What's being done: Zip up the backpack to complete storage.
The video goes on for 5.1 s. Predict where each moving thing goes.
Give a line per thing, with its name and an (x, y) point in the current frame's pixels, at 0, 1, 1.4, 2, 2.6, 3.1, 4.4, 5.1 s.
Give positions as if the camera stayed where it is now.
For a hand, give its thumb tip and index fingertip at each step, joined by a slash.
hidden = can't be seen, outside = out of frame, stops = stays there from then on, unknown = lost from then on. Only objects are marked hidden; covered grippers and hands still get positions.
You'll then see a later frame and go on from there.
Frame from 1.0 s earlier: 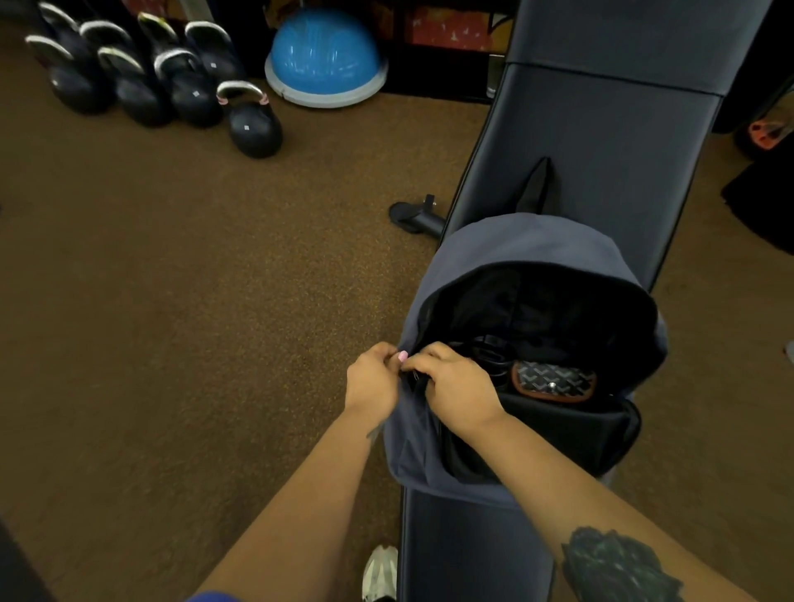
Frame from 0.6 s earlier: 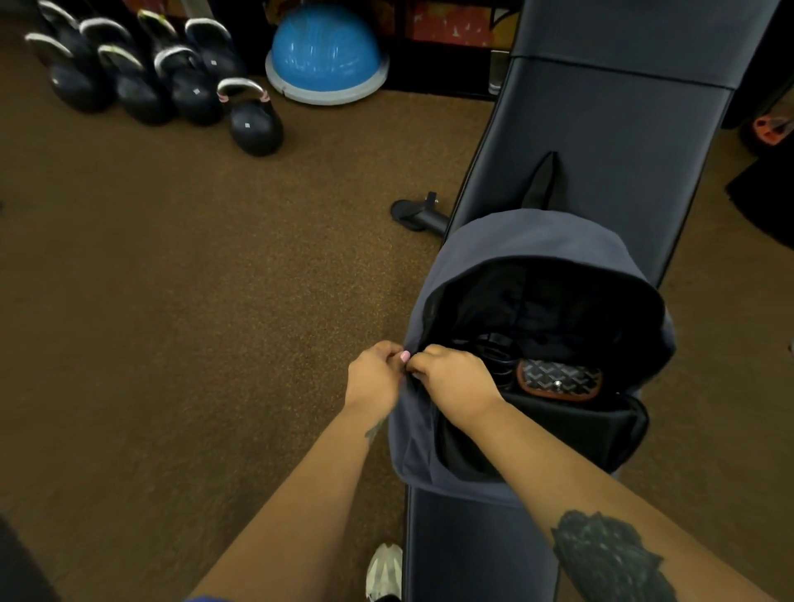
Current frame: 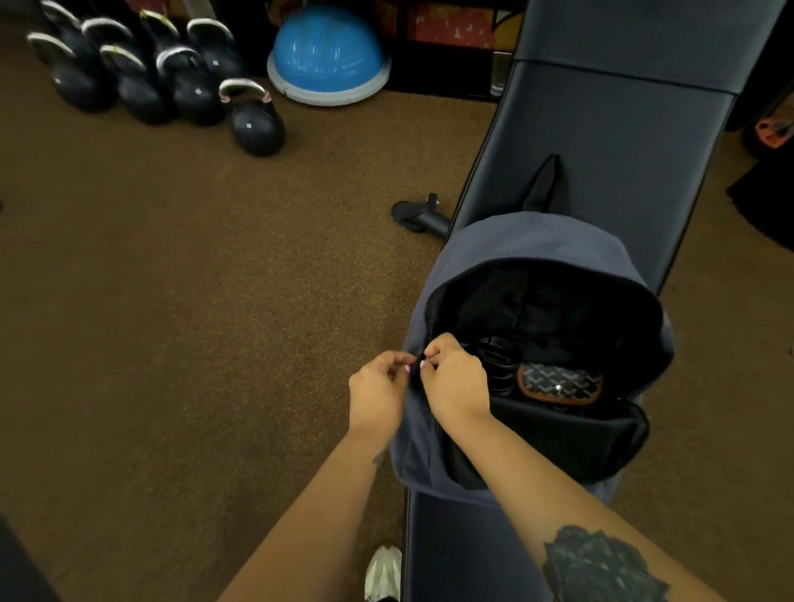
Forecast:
gray-blue JanSport backpack: (530, 362) (532, 364) (532, 367) (544, 373) (550, 375) (563, 375) (577, 375) (573, 372)
left hand: (400, 368)/(414, 360) (413, 375)/(416, 371) (411, 373)/(407, 372) (454, 309)/(444, 305) (442, 305)/(434, 310) (521, 272)/(517, 259) (635, 277)/(628, 267) (659, 295)/(652, 278)
right hand: (425, 356)/(428, 350) (423, 340)/(434, 337) (467, 293)/(474, 298) (455, 291)/(462, 296) (536, 266)/(546, 277) (561, 258)/(579, 272) (643, 275)/(661, 285) (679, 325)/(697, 332)

